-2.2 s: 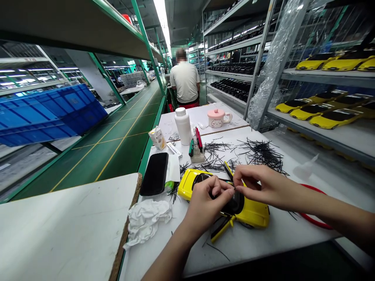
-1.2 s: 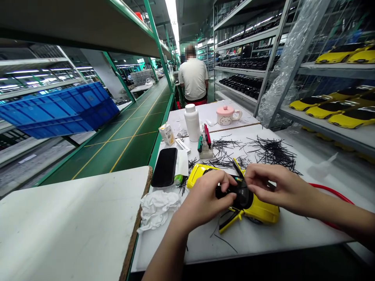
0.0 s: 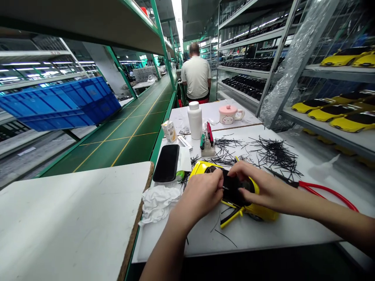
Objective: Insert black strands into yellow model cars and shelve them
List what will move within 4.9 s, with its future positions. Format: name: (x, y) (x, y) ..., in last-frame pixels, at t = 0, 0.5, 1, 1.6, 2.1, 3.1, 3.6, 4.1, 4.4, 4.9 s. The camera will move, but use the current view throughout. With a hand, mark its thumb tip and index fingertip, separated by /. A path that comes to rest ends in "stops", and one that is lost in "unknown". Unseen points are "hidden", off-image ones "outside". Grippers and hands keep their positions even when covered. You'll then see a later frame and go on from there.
yellow model car: (233, 191) (228, 187) (230, 184) (230, 184) (230, 184) (234, 189) stops
red-handled scissors: (313, 192) (313, 192) (313, 192) (313, 192) (313, 192) (313, 192) (322, 202) (306, 208) (297, 211) (282, 209)
thin black strand: (223, 190) (222, 191) (225, 202) (226, 200) (228, 200) (234, 191) (233, 184) (234, 179) (233, 180) (230, 183)
left hand: (217, 189)/(220, 189) (217, 189)/(219, 189) (217, 191)/(216, 188) (218, 190)/(216, 188) (226, 192)/(221, 190) (230, 194)/(224, 191) (227, 187)/(221, 185) stops
right hand: (239, 189)/(233, 186) (228, 192)/(225, 194) (236, 204)/(232, 207) (239, 202)/(236, 207) (237, 200)/(244, 210) (240, 187)/(236, 194) (290, 186)/(281, 185) unknown

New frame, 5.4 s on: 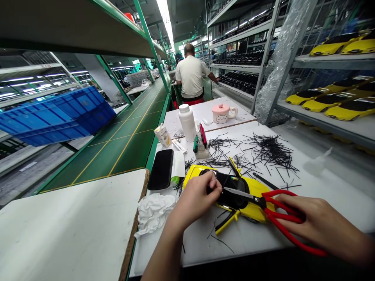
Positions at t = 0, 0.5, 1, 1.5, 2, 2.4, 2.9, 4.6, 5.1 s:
red-handled scissors: (277, 210) (273, 211) (307, 192) (311, 191) stops
translucent glue squeeze bottle: (316, 165) (316, 165) (316, 165) (319, 165) (289, 188) (245, 202) (241, 207) (316, 176) (311, 161)
right hand: (277, 217)/(271, 207) (274, 216)/(269, 208) (301, 201)/(301, 189) (318, 168)/(321, 162) (269, 184)/(270, 177) (229, 199)/(233, 207) (227, 204)/(231, 208) (290, 167)/(282, 160) (306, 161)/(315, 153)

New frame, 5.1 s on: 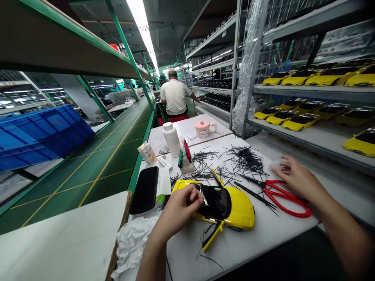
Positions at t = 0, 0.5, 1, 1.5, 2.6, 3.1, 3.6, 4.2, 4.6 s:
black tweezers: (254, 195) (254, 183) (240, 195) (239, 193) (241, 199) (235, 208) (235, 218) (242, 215) (239, 216)
left hand: (202, 200)/(190, 202) (201, 203)/(190, 204) (201, 207)/(192, 206) (202, 207)/(191, 207) (199, 217)/(198, 205) (199, 212)/(197, 205) (204, 214)/(201, 200) (201, 216)/(202, 203) (206, 214)/(201, 202)
right hand: (274, 168)/(280, 160) (255, 193)/(251, 184) (223, 202)/(222, 199) (223, 200)/(223, 197) (224, 211)/(223, 210) (221, 217)/(222, 219) (225, 221)/(223, 224) stops

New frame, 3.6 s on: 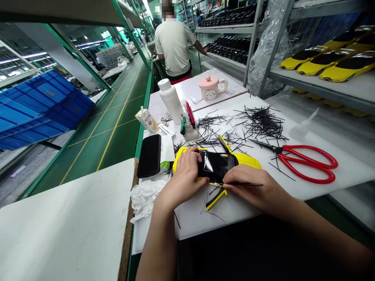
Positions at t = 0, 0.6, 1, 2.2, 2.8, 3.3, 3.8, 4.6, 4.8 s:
black tweezers: (239, 184) (248, 182) (244, 182) (233, 195) (231, 193) (229, 192) (214, 184) (230, 163) (249, 145)
left hand: (205, 178)/(203, 167) (202, 181)/(203, 169) (208, 179)/(203, 168) (204, 177)/(206, 166) (205, 177)/(206, 165) (205, 178)/(205, 166) (207, 177)/(202, 161) (206, 179)/(202, 159) (205, 182)/(203, 156)
right hand: (228, 187)/(225, 190) (232, 188)/(229, 190) (230, 186)/(227, 189) (226, 189)/(221, 191) (225, 188)/(221, 191) (223, 188)/(221, 191) (216, 182)/(217, 186) (249, 152)/(256, 154) (253, 150)/(261, 150)

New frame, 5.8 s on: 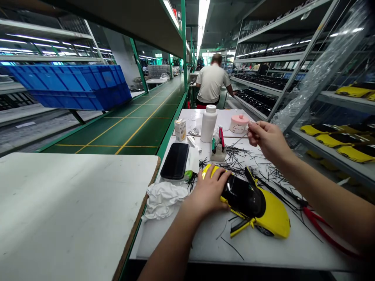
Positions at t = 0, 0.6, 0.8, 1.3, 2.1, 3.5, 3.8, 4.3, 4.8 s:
yellow model car: (245, 200) (245, 196) (244, 195) (243, 195) (242, 194) (253, 201) (252, 205) (233, 195) (228, 195)
black tweezers: (278, 195) (278, 195) (278, 195) (278, 195) (278, 195) (278, 195) (278, 195) (272, 186) (285, 190)
thin metal pick: (251, 126) (255, 195) (253, 200) (249, 204) (248, 204) hidden hidden hidden hidden
left hand: (230, 209)/(233, 173) (229, 205)/(234, 173) (228, 205)/(234, 173) (229, 205)/(234, 173) (224, 213)/(229, 172) (243, 224)/(235, 208) (245, 196)/(235, 191) (229, 165)/(218, 165) (232, 158)/(226, 155)
right hand: (247, 122)/(252, 132) (267, 181)/(270, 192) (264, 190)/(269, 200) (258, 201)/(259, 208) (260, 204)/(264, 214) (288, 206)/(277, 192) (291, 256)/(273, 225) (280, 193)/(277, 195) (278, 193)/(274, 186)

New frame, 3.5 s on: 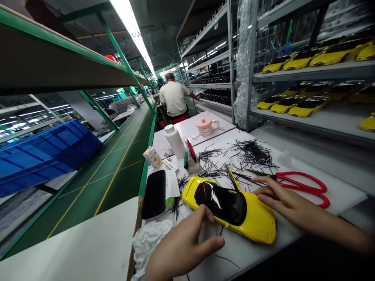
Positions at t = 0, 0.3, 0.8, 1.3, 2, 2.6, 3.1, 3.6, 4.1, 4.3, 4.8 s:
yellow model car: (229, 208) (223, 218) (209, 210) (208, 211) (209, 209) (213, 205) (216, 203) (215, 206) (215, 211) stops
black tweezers: (249, 179) (249, 179) (248, 178) (244, 187) (248, 193) (252, 214) (246, 196) (252, 192) (261, 191) (266, 187) (250, 181)
left hand: (221, 242)/(214, 226) (213, 213)/(208, 209) (198, 183)/(191, 185) (201, 173)/(198, 169) (197, 168)/(198, 168) (199, 170)/(202, 170) (205, 175)/(205, 171) (207, 178)/(209, 170) (222, 197)/(230, 193) (222, 196)/(228, 194) (222, 189)/(223, 189)
right hand: (258, 197)/(250, 184) (270, 252)/(248, 226) (255, 182)/(254, 185) (240, 193)/(234, 188) (242, 196)/(235, 193) (250, 210)/(236, 210) (241, 200)/(235, 200) (245, 203)/(239, 199) (253, 199)/(249, 197) (257, 197)/(256, 193) (255, 183)/(259, 186)

